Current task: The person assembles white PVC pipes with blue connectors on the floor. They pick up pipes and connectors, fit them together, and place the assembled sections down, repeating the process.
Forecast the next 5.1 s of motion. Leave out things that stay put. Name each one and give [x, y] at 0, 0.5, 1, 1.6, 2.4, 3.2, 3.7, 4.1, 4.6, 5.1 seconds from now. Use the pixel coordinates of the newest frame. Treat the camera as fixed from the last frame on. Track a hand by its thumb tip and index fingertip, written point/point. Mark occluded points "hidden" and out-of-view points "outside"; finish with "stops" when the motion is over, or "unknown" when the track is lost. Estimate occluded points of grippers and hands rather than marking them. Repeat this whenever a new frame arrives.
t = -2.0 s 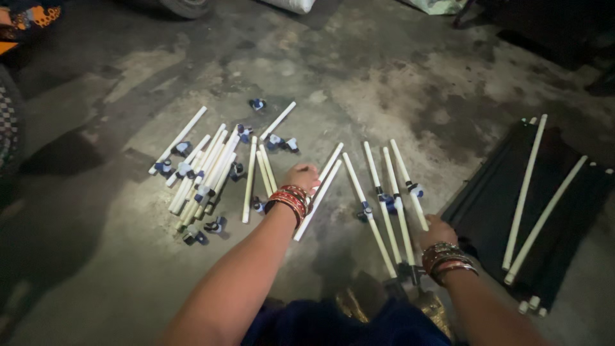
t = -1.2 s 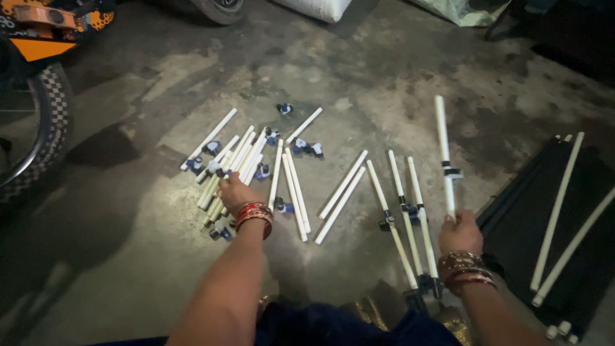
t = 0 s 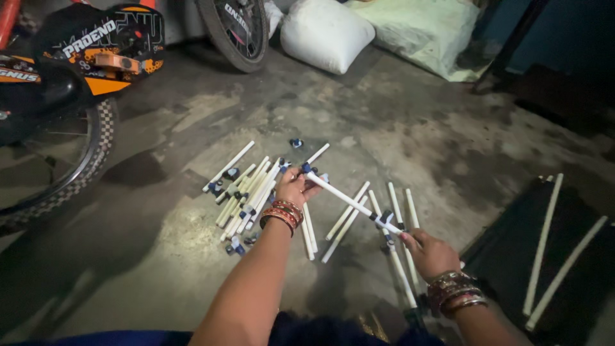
white jointed pipe section: [382, 221] [398, 225] [401, 234] [406, 229] [419, 236] [453, 239] [448, 240] [433, 232] [406, 210] [406, 210]
blue pipe connector: [307, 170] [314, 166] [320, 180] [340, 177] [350, 191] [422, 182] [435, 201] [428, 198] [411, 198] [411, 198]
left hand: [302, 177]/[306, 171] [307, 169]/[312, 165] [313, 181]/[317, 177] [336, 170]/[339, 171] [349, 185]/[349, 182] [329, 191]/[312, 181] [312, 204]/[297, 192] [273, 207]/[267, 195] [272, 221]/[279, 207] [270, 215]/[272, 205]
right hand: [403, 236]/[409, 240] [412, 235]/[416, 243] [411, 244]/[415, 263] [391, 233]/[401, 224] [404, 234]/[405, 245] [443, 246]/[442, 235] [446, 263]/[450, 252] [439, 262]/[445, 252] [412, 258]/[419, 251] [416, 252]/[431, 241]

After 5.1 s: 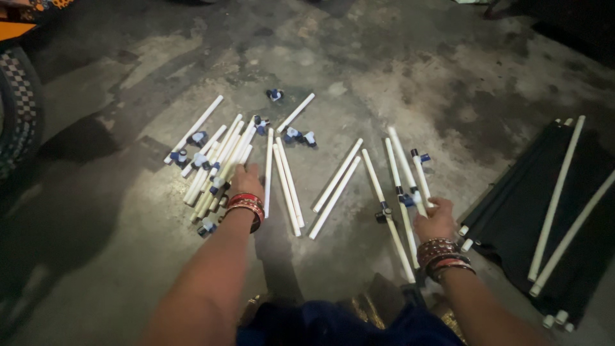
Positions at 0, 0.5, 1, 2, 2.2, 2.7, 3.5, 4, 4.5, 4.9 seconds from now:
white jointed pipe section: [416, 196] [402, 187] [383, 203] [390, 200] [390, 201] [386, 202] [379, 198] [386, 200] stops
blue pipe connector: [262, 157] [268, 153] [313, 135] [309, 125] [307, 131] [314, 129] [322, 112] [320, 137] [331, 124] [333, 118]
left hand: [254, 181]/[255, 169] [268, 152]/[261, 146] [307, 129]/[309, 125] [312, 123]/[308, 113] [317, 134]/[319, 119] [319, 128]/[323, 118] [326, 111]/[327, 106] [326, 125]/[318, 128] [325, 125]/[328, 108] [326, 128]/[328, 104]
right hand: [417, 214]/[433, 202] [396, 185]/[401, 181] [382, 194]/[388, 188] [390, 193]/[394, 184] [389, 192]/[395, 183] [389, 198]/[385, 199] [380, 191]/[374, 198] [381, 198]/[391, 188] [386, 195]/[378, 204] [388, 195]/[380, 204]

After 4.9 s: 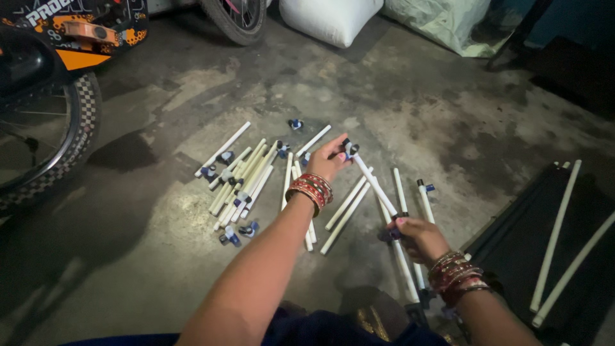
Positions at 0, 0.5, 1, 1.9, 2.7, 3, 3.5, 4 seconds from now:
white jointed pipe section: [397, 222] [423, 216] [463, 238] [447, 236] [450, 241] stops
blue pipe connector: [350, 149] [394, 147] [451, 187] [438, 186] stops
blue pipe connector: [242, 199] [242, 199] [242, 199] [242, 199] [265, 204] [267, 206] [242, 188] [256, 190]
left hand: [343, 157]/[345, 136] [358, 174]/[339, 149] [317, 188]/[302, 176] [300, 217]/[302, 206] [267, 212]/[255, 198] [262, 208]/[260, 199] [242, 192]/[234, 186] [256, 192]/[250, 186]
right hand: [399, 221]/[390, 229] [420, 222]/[420, 223] [456, 252]/[468, 240] [436, 239]/[438, 235] [395, 228]/[398, 217] [394, 229]/[396, 218] stops

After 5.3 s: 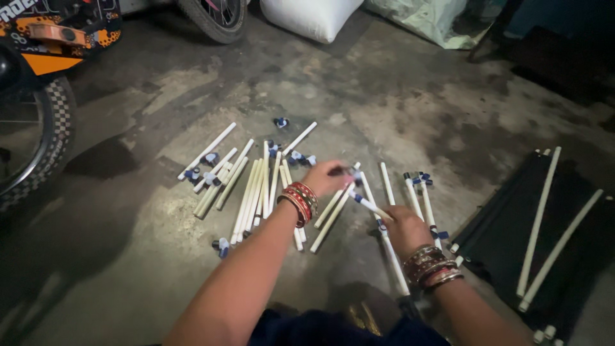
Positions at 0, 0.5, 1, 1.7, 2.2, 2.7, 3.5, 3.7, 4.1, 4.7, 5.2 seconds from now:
blue pipe connector: [350, 173] [331, 187] [341, 183] [343, 183] [348, 191] [358, 178] [357, 181] [355, 176] [353, 188] [403, 183] [423, 199]
short white pipe: [375, 209] [378, 204] [367, 204] [374, 201] [373, 204] [376, 197] [371, 201] [379, 201] [371, 206] [407, 203] [425, 222]
left hand: [349, 180]/[348, 172] [329, 193]/[342, 179] [335, 181]/[334, 176] [340, 181]/[343, 171] [349, 189]/[353, 183] [351, 169]/[350, 164] [352, 179]/[353, 173] [355, 174]/[355, 171] [356, 190]/[352, 189] [337, 182]/[324, 165] [330, 191]/[318, 177]
right hand: [385, 221]/[385, 211] [382, 212]/[384, 202] [375, 216]/[374, 205] [381, 210]/[382, 200] [387, 217]/[386, 212] [385, 207]/[384, 202] [378, 205]/[369, 210] [375, 213]/[388, 200] [376, 213]/[380, 210] [406, 216]/[413, 206] [426, 234]/[427, 218]

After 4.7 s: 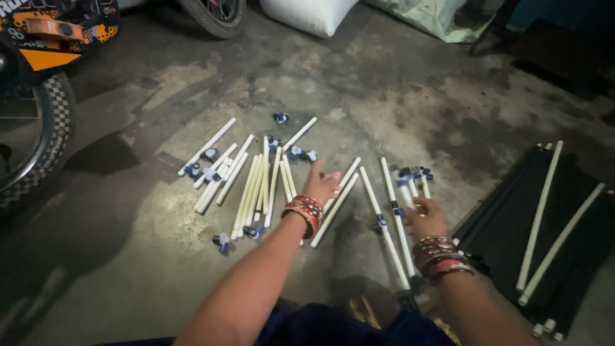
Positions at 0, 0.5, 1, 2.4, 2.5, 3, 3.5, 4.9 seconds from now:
blue pipe connector: [405, 178] [424, 193] [417, 191] [316, 172] [311, 173] stops
short white pipe: [408, 198] [426, 217] [420, 217] [354, 195] stops
left hand: [338, 176]/[325, 160] [330, 186]/[319, 172] [330, 190]/[321, 177] [329, 182]/[307, 167] [326, 183]/[297, 165] [322, 183]/[294, 168] [322, 184]/[295, 169] [324, 185]/[301, 171]
right hand: [407, 210]/[414, 200] [427, 228]/[428, 213] [422, 232]/[428, 213] [422, 226]/[421, 218] [418, 230]/[420, 222] [412, 235]/[413, 228] [415, 237]/[414, 227] [433, 247]/[444, 246]

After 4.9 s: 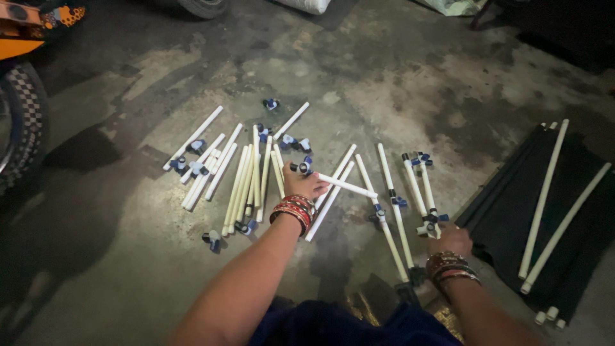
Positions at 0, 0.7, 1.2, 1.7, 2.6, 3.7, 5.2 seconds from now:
white jointed pipe section: [426, 223] [426, 223] [429, 213] [427, 216] [428, 222] [381, 217] [381, 226]
blue pipe connector: [408, 161] [408, 161] [415, 160] [412, 171] [411, 174] [361, 185] [355, 186]
blue pipe connector: [303, 167] [300, 169] [299, 169] [298, 169] [298, 167] [284, 137] [292, 128]
short white pipe: [346, 185] [344, 188] [342, 189] [341, 187] [341, 184] [325, 165] [325, 162]
left hand: [316, 176]/[292, 161] [314, 178]/[287, 164] [312, 178]/[287, 164] [311, 177]/[287, 164] [312, 174]/[287, 163] [298, 147]/[283, 131] [300, 140]/[288, 119]
right hand: [431, 236]/[442, 235] [429, 238]/[454, 222] [443, 236]/[447, 214] [419, 241]/[433, 226] [428, 236]/[435, 227] [394, 225]/[392, 219] [394, 233]/[390, 230]

